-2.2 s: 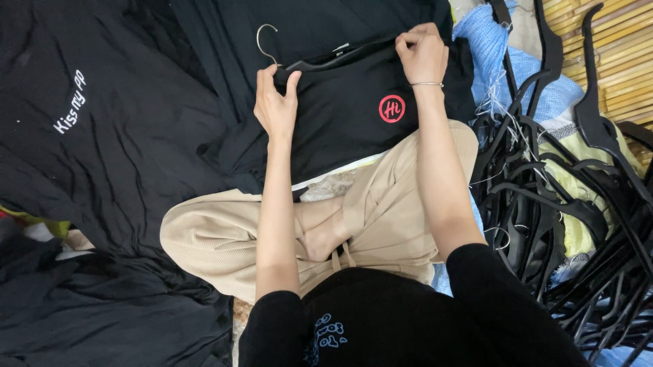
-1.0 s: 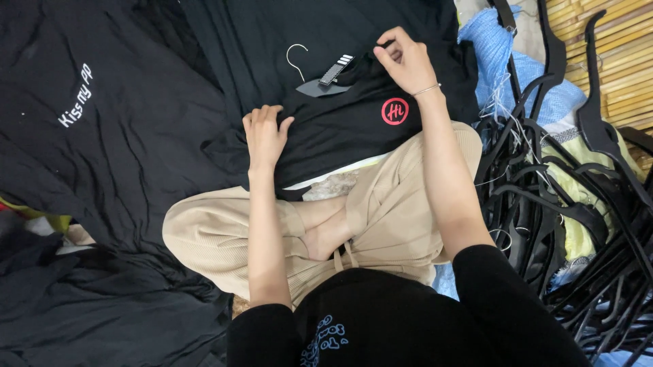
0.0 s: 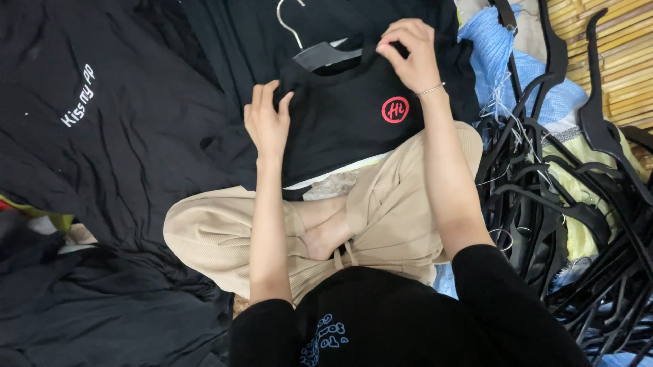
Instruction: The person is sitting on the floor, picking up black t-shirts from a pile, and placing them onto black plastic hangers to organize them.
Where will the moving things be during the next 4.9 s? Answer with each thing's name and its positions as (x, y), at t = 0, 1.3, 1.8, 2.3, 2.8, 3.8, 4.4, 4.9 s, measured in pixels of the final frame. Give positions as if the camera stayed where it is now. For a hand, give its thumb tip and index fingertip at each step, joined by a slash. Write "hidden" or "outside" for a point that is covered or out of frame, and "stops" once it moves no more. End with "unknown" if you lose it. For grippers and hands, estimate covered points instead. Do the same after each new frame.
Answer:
black plastic hanger with metal hook: (317, 56) (329, 25) (330, 20) (327, 25) (326, 32) (315, 31) (313, 29) (310, 23)
left hand: (289, 94)/(276, 83) (238, 99)/(225, 91) (205, 117)/(204, 115) (218, 107)/(199, 95) (258, 93)/(242, 77) (252, 97)/(246, 92) stops
right hand: (377, 50)/(383, 47) (394, 32)/(423, 19) (399, 30)/(425, 20) (394, 33)/(422, 23) (394, 37)/(421, 26) (426, 21)/(433, 5) (439, 11)/(440, 13) (430, 21)/(436, 19)

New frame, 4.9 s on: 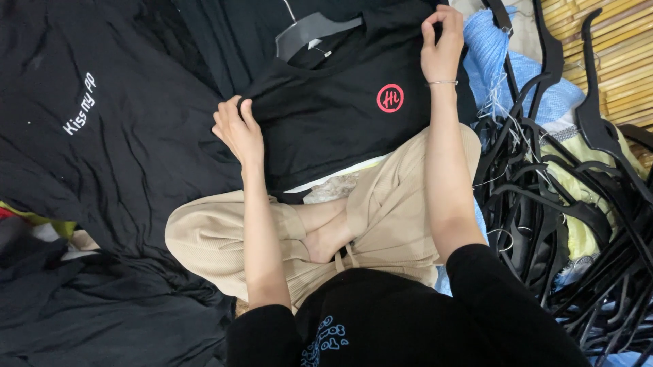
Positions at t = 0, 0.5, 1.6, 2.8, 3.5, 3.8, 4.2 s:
black t-shirt with red Hi logo: (337, 117) (337, 120) (334, 118) (336, 118) (327, 117) (327, 123) (321, 121)
black plastic hanger with metal hook: (307, 29) (317, 37) (320, 26) (334, 12) (340, 12) (336, 13) outside
left hand: (249, 101)/(241, 98) (251, 101)/(247, 97) (237, 100)/(225, 90) (252, 139)/(258, 130) (247, 139)/(251, 138) (245, 145)/(253, 147) (235, 140)/(243, 130)
right hand: (425, 25)/(430, 23) (417, 22)/(423, 6) (408, 25)/(419, 19) (420, 30)/(431, 23) (420, 48)/(427, 38) (418, 45)/(427, 38) (411, 34)/(420, 27)

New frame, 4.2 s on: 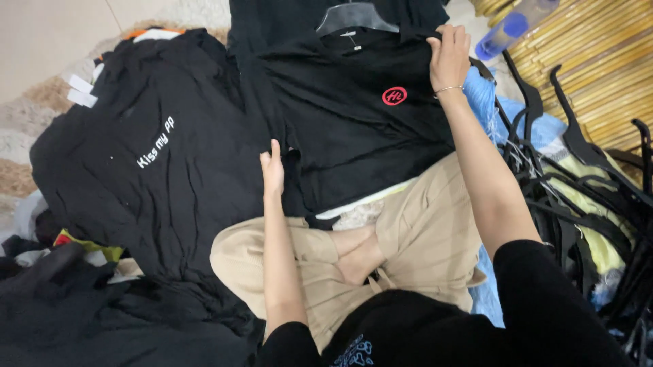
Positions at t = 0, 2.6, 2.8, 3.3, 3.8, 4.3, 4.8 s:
black t-shirt with red Hi logo: (352, 120) (339, 60) (334, 59) (338, 74) (355, 87) (363, 98) (363, 102)
black plastic hanger with metal hook: (352, 15) hidden hidden outside hidden hidden hidden
left hand: (273, 142)/(279, 136) (282, 119)/(283, 116) (282, 124)/(282, 118) (286, 139)/(283, 136) (308, 167)/(305, 168) (323, 176)/(314, 171) (293, 179)/(304, 178)
right hand: (430, 37)/(437, 30) outside (387, 50)/(391, 19) (423, 123)/(435, 121) (431, 128)/(441, 124) (434, 129)/(440, 123) (456, 112)/(461, 108)

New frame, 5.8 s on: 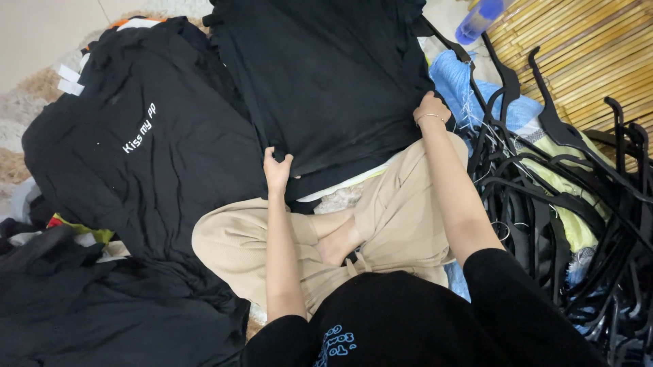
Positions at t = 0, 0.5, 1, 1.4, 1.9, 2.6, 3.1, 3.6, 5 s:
left hand: (293, 156)/(284, 150) (295, 152)/(279, 128) (314, 146)/(302, 125) (312, 144)/(298, 128) (310, 145)/(297, 129) (311, 145)/(298, 129) (312, 147)/(299, 132) (310, 150)/(297, 134) (160, 234)/(147, 231)
right hand: (422, 107)/(432, 97) (410, 100)/(419, 85) (396, 87)/(396, 74) (397, 70)/(399, 58) (393, 80)/(403, 64) (386, 90)/(387, 69) (384, 101)/(387, 81) (379, 107)/(381, 90) (209, 197)/(197, 166)

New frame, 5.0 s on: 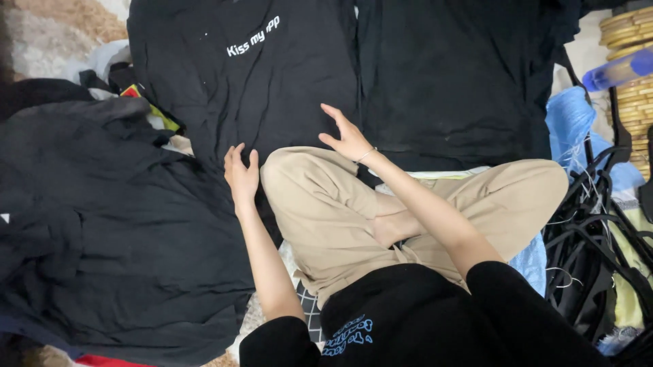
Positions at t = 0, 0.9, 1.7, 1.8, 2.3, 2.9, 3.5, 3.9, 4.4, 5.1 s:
left hand: (256, 151)/(244, 144) (222, 152)/(205, 150) (245, 144)/(242, 146) (239, 146)/(236, 147) (226, 149)/(223, 149) (214, 147)/(211, 148) (209, 143)/(196, 154) (237, 161)/(232, 155) (201, 138)/(197, 131) (192, 146)/(196, 142)
right hand: (319, 137)/(322, 104) (351, 98)/(362, 91) (353, 93)/(360, 91) (354, 92)/(360, 90) (355, 90)/(356, 90) (353, 95)/(361, 95) (346, 100)/(358, 95) (340, 124)/(348, 117) (332, 74)/(329, 73) (361, 70)/(363, 69)

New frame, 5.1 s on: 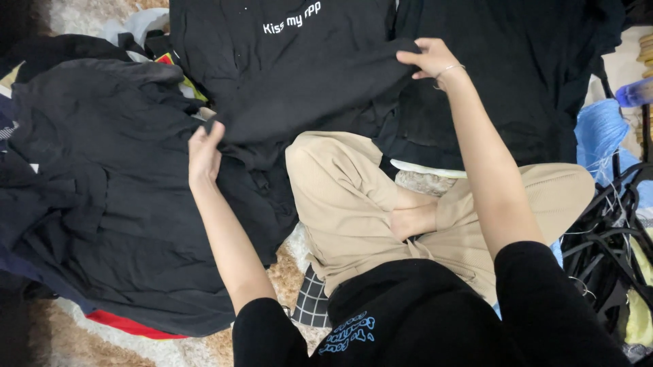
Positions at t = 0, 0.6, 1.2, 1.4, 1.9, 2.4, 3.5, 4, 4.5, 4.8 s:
left hand: (219, 125)/(223, 121) (220, 134)/(215, 127) (182, 129)/(167, 108) (189, 123)/(181, 108) (167, 119)/(169, 107) (189, 127)/(181, 116) (214, 101)/(197, 90) (222, 91)/(198, 80) (236, 90)/(196, 86) (238, 87)/(208, 92)
right hand: (400, 57)/(402, 55) (418, 55)/(423, 57) (447, 51)/(448, 30) (445, 43)/(444, 31) (455, 16)/(456, 3) (444, 43)/(446, 29) (424, 37)/(451, 6) (419, 36)/(440, 9) (411, 38)/(430, 8) (409, 43)/(435, 29)

